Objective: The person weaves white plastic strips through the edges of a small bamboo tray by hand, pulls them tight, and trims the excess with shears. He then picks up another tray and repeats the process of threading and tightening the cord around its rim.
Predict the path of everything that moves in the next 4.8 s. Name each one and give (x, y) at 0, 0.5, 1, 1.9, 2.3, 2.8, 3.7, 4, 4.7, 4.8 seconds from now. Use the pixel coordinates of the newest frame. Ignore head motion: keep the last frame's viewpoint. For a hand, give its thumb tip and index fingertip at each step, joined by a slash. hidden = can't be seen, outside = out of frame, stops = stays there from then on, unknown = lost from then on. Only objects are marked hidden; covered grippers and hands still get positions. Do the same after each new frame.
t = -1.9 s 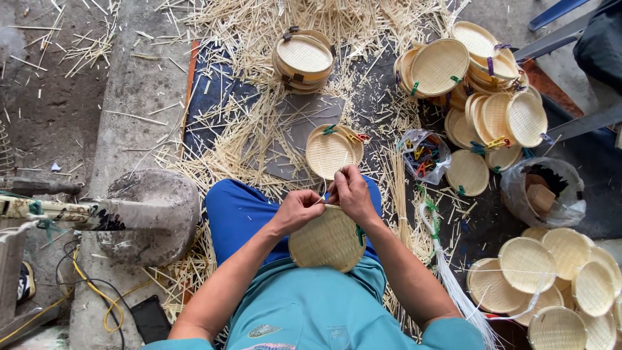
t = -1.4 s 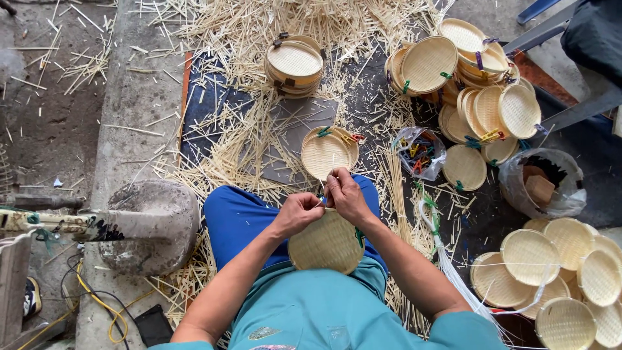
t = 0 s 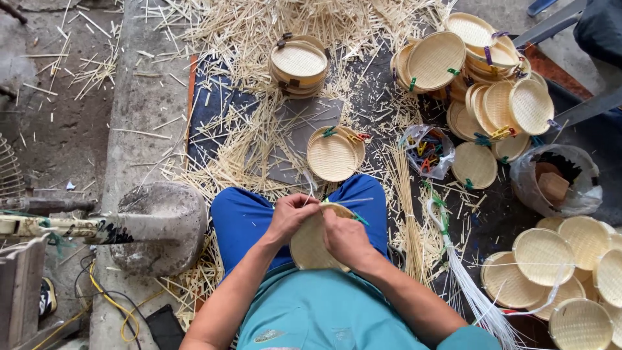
small round woven bamboo tray: (325, 239) (304, 220) (313, 225) (317, 222) (317, 221) (318, 222) (316, 203) (320, 219) (307, 218) (312, 226)
white plastic strip: (319, 197) (341, 199) (318, 214) (327, 211) (328, 211) (330, 211) (318, 193) (300, 185) (321, 213) (301, 213)
green plastic clothespin: (361, 220) (335, 204) (349, 225) (351, 223) (352, 223) (353, 223) (337, 175) (342, 194) (338, 202) (347, 221)
left hand: (315, 204)/(316, 201) (291, 188)/(293, 184) (316, 206)/(317, 198) (315, 203)/(316, 192) (316, 203)/(317, 192) (317, 205)/(318, 194) (286, 179)/(287, 175) (296, 190)/(297, 187) (297, 184)/(297, 181) (308, 194)/(310, 191)
right hand: (328, 227)/(332, 223) (426, 226)/(425, 228) (331, 175)/(333, 172) (332, 173)/(333, 170) (334, 173)/(334, 170) (328, 178)/(328, 177) (309, 216)/(316, 215) (306, 203)/(306, 200) (381, 241)/(377, 240) (336, 188)/(336, 183)

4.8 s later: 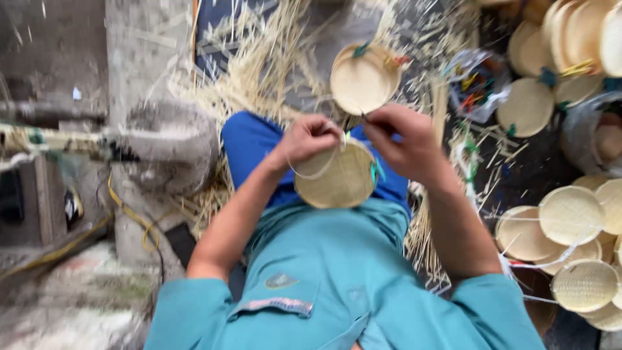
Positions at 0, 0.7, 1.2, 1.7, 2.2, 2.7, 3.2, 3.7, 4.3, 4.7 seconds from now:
small round woven bamboo tray: (335, 174) (341, 188) (339, 192) (339, 190) (339, 188) (343, 187) (341, 186) (340, 186) (336, 178) (336, 178)
white plastic strip: (326, 160) (349, 147) (338, 150) (334, 152) (337, 158) (343, 154) (344, 153) (340, 149) (335, 154) (337, 158)
green plastic clothespin: (376, 172) (383, 197) (384, 198) (383, 196) (381, 195) (380, 193) (379, 191) hidden hidden hidden
left hand: (335, 138)/(337, 134) (351, 162)/(341, 151) (357, 160)/(347, 128) (344, 153)/(346, 148) (347, 153)/(346, 148) (346, 153)/(347, 149) (346, 151)/(346, 148) (344, 148)/(343, 145) (337, 148)/(340, 141) (338, 146)/(341, 141)
right hand: (373, 135)/(373, 129) (373, 106)/(376, 101) (355, 156)/(344, 145) (345, 165)/(348, 158) (349, 165)/(352, 161) (365, 161)/(367, 161) (353, 151)/(355, 149) (350, 157)/(353, 150) (349, 142)/(352, 137) (332, 188)/(338, 184)

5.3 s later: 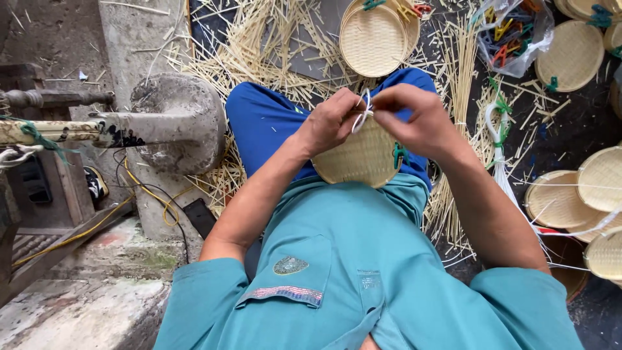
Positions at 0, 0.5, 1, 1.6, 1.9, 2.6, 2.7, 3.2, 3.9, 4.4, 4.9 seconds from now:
small round woven bamboo tray: (357, 150) (365, 148) (366, 151) (365, 151) (355, 147) (329, 137) (329, 135) (330, 136) (337, 135) stops
white plastic strip: (363, 112) (362, 105) (391, 99) (388, 103) (378, 101) (357, 95) (365, 87) (366, 93) (368, 89) (364, 93) (365, 88)
green plastic clothespin: (399, 155) (401, 170) (397, 176) (403, 168) (395, 155) (330, 102) (328, 101) hidden hidden hidden hidden
left hand: (360, 116)/(362, 106) (372, 125)/(358, 84) (374, 126)/(378, 117) (370, 125)/(374, 115) (361, 113)/(366, 107) (324, 91)/(322, 95) (322, 93)/(319, 96) (321, 87)/(319, 97) (334, 98)/(330, 97) (338, 95)/(334, 97) (337, 94)/(336, 97)
right hand: (378, 113)/(374, 104) (377, 108)/(375, 112) (393, 116)/(390, 123) (402, 104)/(400, 87) (390, 96)/(390, 101) (333, 113)/(331, 91) (331, 112)/(331, 94) (439, 57)/(456, 37) (361, 101)/(354, 97) (363, 103)/(354, 97) (356, 97)/(353, 96)

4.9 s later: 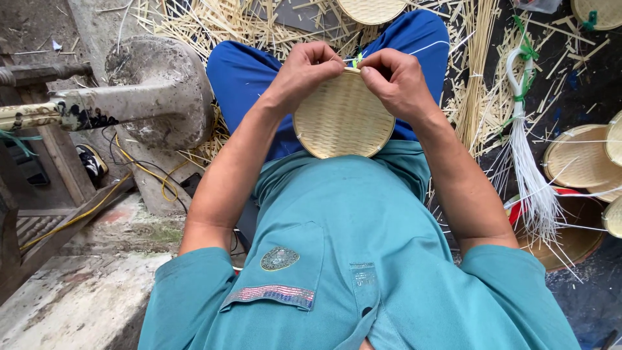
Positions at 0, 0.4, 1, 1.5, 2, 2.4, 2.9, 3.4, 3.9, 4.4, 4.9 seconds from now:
white plastic strip: (374, 58) (380, 53) (379, 56) (381, 55) (380, 57) (364, 55) (368, 53) (370, 48) (371, 42) (371, 49) (371, 56)
right hand: (363, 69)/(361, 67) (364, 71)/(363, 70) (370, 70)/(364, 65) (375, 71)/(367, 65) (371, 72)/(369, 69) (366, 48)/(365, 31) (370, 62)/(375, 57) (362, 65)/(366, 61) (359, 65)/(362, 59) (353, 63)/(347, 58) (355, 71)/(349, 59)

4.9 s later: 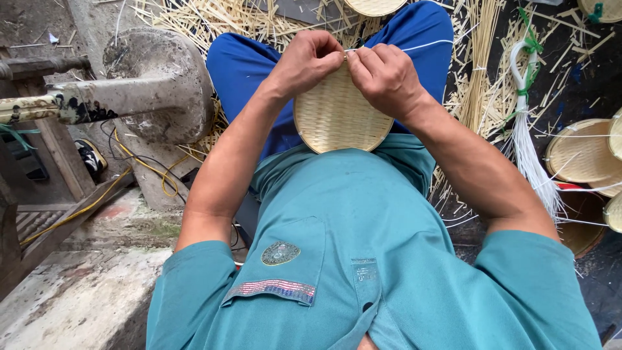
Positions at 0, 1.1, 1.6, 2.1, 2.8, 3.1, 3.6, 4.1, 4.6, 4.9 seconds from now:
white plastic strip: (374, 50) (381, 48) (426, 51) (335, 10) (342, 7) (329, 27) (313, 8) (312, 11) stops
left hand: (340, 57)/(340, 57) (337, 63)/(340, 61) (332, 71)/(334, 68) (336, 68)/(335, 41) (343, 72)/(346, 69) (342, 66)/(345, 63) stops
right hand: (358, 65)/(351, 53) (420, 55)/(422, 42) (516, 42)/(510, 43) outside (359, 37)/(359, 46) outside/(361, 4) outside/(366, 5) outside/(364, 6) (350, 9)/(352, 14) (347, 13)/(351, 19)

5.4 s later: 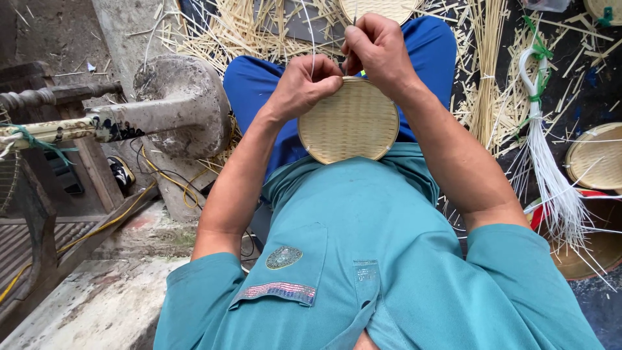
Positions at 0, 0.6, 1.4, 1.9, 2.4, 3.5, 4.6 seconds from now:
white plastic strip: (310, 29) (303, 36) (316, 32) (362, 157) (392, 98) (340, 78) (330, 87)
left hand: (339, 82)/(340, 81) (338, 82)/(339, 81) (326, 78)/(330, 72) (323, 76)/(328, 70) (343, 84)/(348, 71) (330, 76)/(335, 70) (337, 80)/(341, 73)
right hand: (347, 30)/(349, 46) (341, 43)/(348, 57) (332, 95)/(343, 89) (443, 228)/(412, 226) (368, 41)/(371, 31) (361, 87)/(370, 86) (338, 94)/(347, 88)

